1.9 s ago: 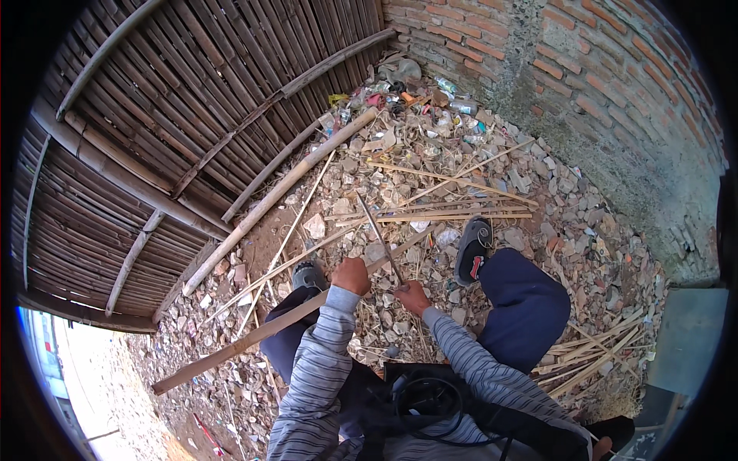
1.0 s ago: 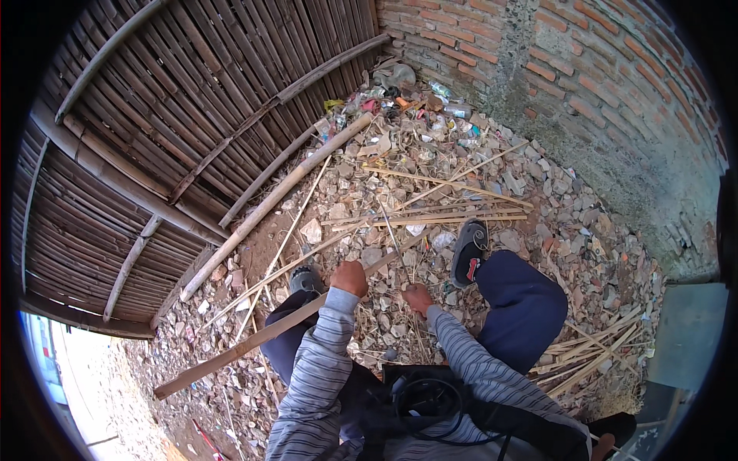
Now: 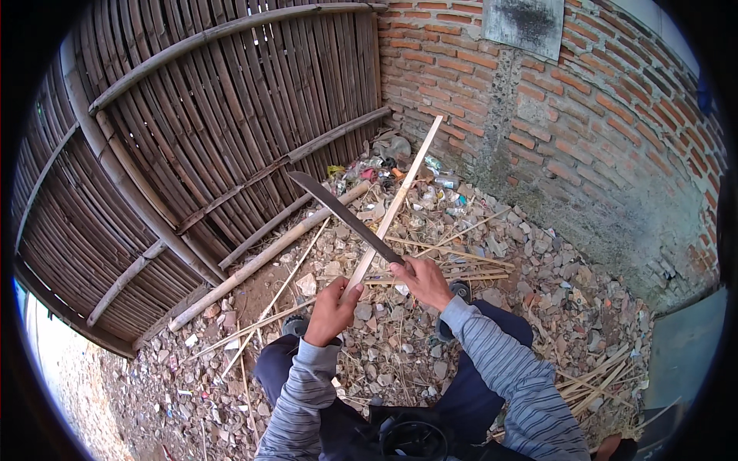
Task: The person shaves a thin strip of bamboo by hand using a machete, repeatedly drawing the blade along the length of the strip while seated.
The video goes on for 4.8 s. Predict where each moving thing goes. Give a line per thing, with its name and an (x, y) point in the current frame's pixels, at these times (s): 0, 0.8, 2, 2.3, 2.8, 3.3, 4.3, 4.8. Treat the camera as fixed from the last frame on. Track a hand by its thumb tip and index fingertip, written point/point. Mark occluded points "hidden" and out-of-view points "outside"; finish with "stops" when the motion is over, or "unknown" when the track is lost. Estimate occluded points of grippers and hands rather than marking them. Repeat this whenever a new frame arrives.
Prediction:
dark-bladed machete: (357, 226) (357, 227) (402, 180) (375, 204) (350, 220) (353, 230) (363, 204) (368, 192)
left hand: (360, 287)/(354, 296) (371, 276)/(361, 283) (366, 295)/(354, 299) (365, 289)/(355, 294) (361, 293)/(351, 296) (373, 295)/(361, 298) (366, 288)/(353, 295) (361, 292)/(348, 299)
right hand: (393, 266)/(402, 269) (389, 256)/(406, 264) (423, 218)/(429, 234) (407, 241)/(419, 254) (387, 248)/(405, 260) (396, 265)/(407, 263) (406, 248)/(412, 248) (409, 237)/(414, 238)

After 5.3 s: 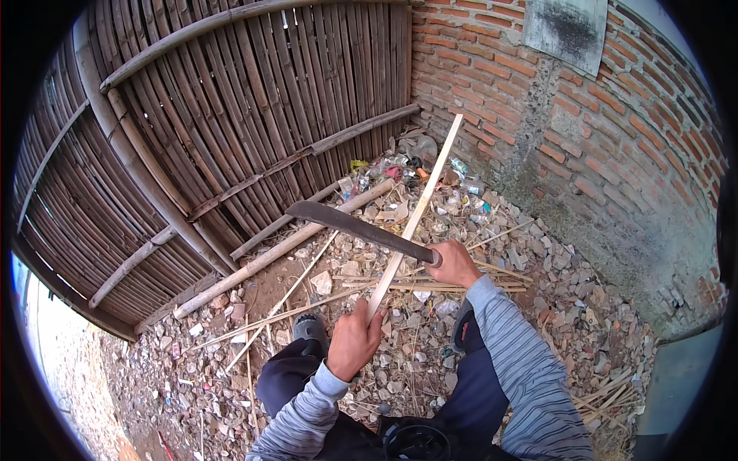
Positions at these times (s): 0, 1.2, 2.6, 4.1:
dark-bladed machete: (372, 234) (369, 231) (337, 268) (365, 252)
left hand: (383, 312)/(366, 318) (386, 308)/(371, 309) (379, 303)/(368, 297) (385, 293)/(370, 298)
right hand: (427, 262)/(429, 261) (427, 270)/(431, 269) (404, 294)/(406, 293) (420, 287)/(421, 281)

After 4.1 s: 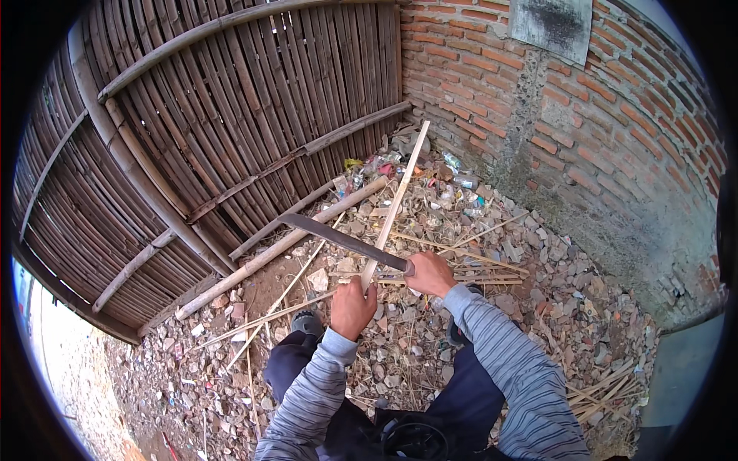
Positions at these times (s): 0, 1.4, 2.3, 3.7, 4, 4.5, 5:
dark-bladed machete: (355, 245) (331, 263) (358, 222) (443, 165) (438, 151) (465, 153) (354, 256)
left hand: (374, 285)/(359, 290) (376, 285)/(366, 290) (371, 294)/(360, 301) (364, 299)/(355, 298) (373, 299)/(363, 296) (373, 294)/(360, 290) (377, 289)/(373, 299)
right hand: (410, 278)/(411, 273) (400, 280)/(398, 278) (409, 264)/(413, 265) (420, 208)/(421, 214) (425, 209)/(427, 215) (450, 212)/(451, 212) (400, 279)/(413, 276)

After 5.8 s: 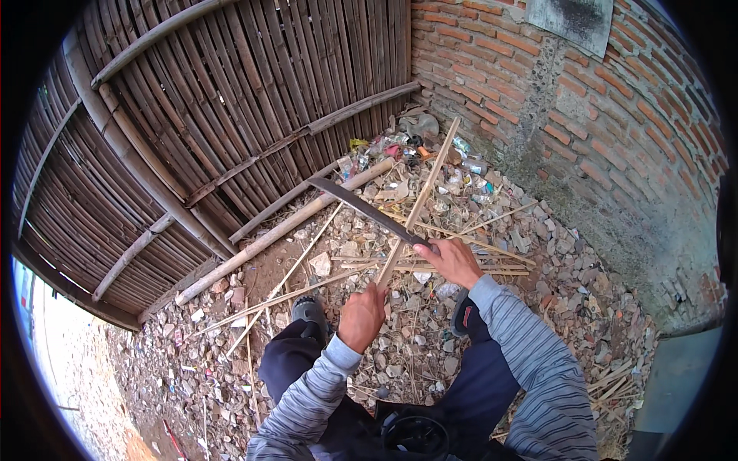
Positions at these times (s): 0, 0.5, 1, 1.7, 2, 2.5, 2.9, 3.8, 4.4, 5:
dark-bladed machete: (381, 218) (374, 225) (366, 239) (346, 252) (400, 178) (358, 237) (339, 251) (350, 230) (362, 239) (485, 186)
long flat bamboo strip: (409, 225) (413, 220) (413, 224) (395, 226) (393, 237) (392, 234) (392, 228) (394, 226) (405, 233) (409, 252)
left hand: (383, 291)/(373, 296) (384, 294)/(373, 300) (382, 299)/(372, 304) (374, 295)/(363, 309) (373, 304)/(361, 315) (381, 303)/(366, 307) (381, 295)/(365, 301) (381, 291)/(369, 299) (387, 296)/(375, 306) (380, 321)/(364, 331)
right hand: (418, 247)/(432, 254) (417, 251)/(431, 259) (415, 260)/(428, 258) (397, 271)/(408, 261) (424, 225)/(434, 232) (410, 268)/(412, 258) (396, 280)/(397, 274) (407, 264)/(410, 261) (422, 272)/(425, 268) (472, 197)/(449, 208)

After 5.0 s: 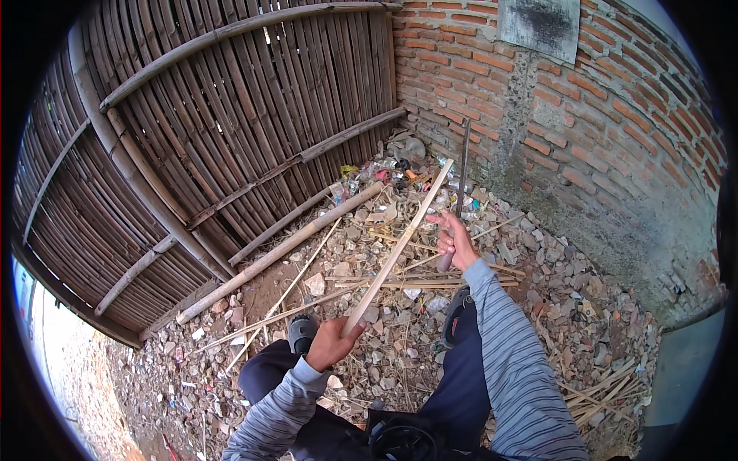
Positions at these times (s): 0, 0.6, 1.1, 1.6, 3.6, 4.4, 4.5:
dark-bladed machete: (460, 198) (429, 192) (398, 192) (446, 192) (353, 264) (331, 263) (335, 258)
long flat bamboo strip: (391, 262) (383, 276) (391, 274) (370, 274) (370, 254) (357, 254) (362, 255)
left hand: (365, 325)/(352, 335) (357, 350)/(326, 319) (393, 290)/(380, 286) (377, 281)/(374, 290) (361, 264)/(366, 286) (355, 268)/(356, 280) (357, 276)/(356, 279)
right hand: (448, 209)/(429, 221) (408, 232)/(412, 238) (401, 244)/(409, 251) (426, 216)/(422, 229) unknown

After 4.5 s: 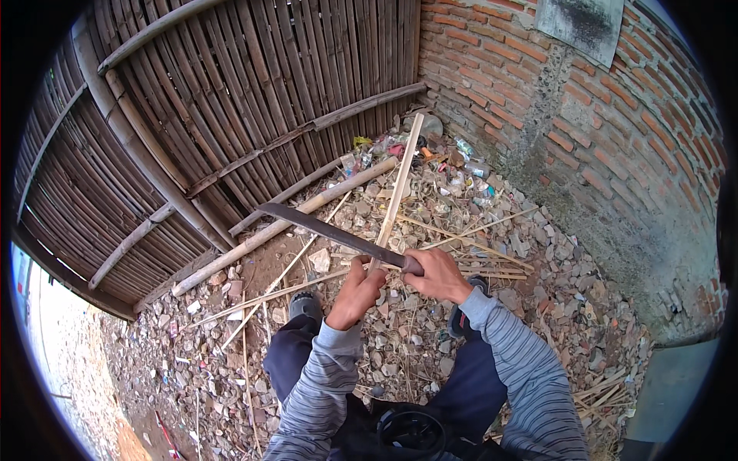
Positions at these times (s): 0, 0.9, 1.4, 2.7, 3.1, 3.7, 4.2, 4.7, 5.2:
dark-bladed machete: (352, 241) (428, 172) (344, 281) (356, 266) (416, 186) (382, 224) (375, 247) (409, 197) (418, 189)
long flat bamboo strip: (383, 240) (410, 246) (402, 244) (416, 234) (415, 228) (419, 232) (422, 232) (427, 232) (418, 227)
left hand: (377, 263)/(373, 265) (396, 298)/(405, 317) (401, 311)/(399, 299) (403, 305)/(387, 311) (400, 303)/(388, 307) (397, 291)/(387, 300) (397, 291)/(387, 299) (408, 297)/(396, 304) (402, 295)/(398, 301)
right hand: (406, 276)/(412, 266) (431, 229)/(434, 246) (394, 301)/(420, 296) (405, 284)/(423, 271) (437, 235)/(448, 236) (438, 256)/(437, 249) (433, 265)/(436, 263) (444, 246)/(449, 246) (448, 243)/(453, 243)

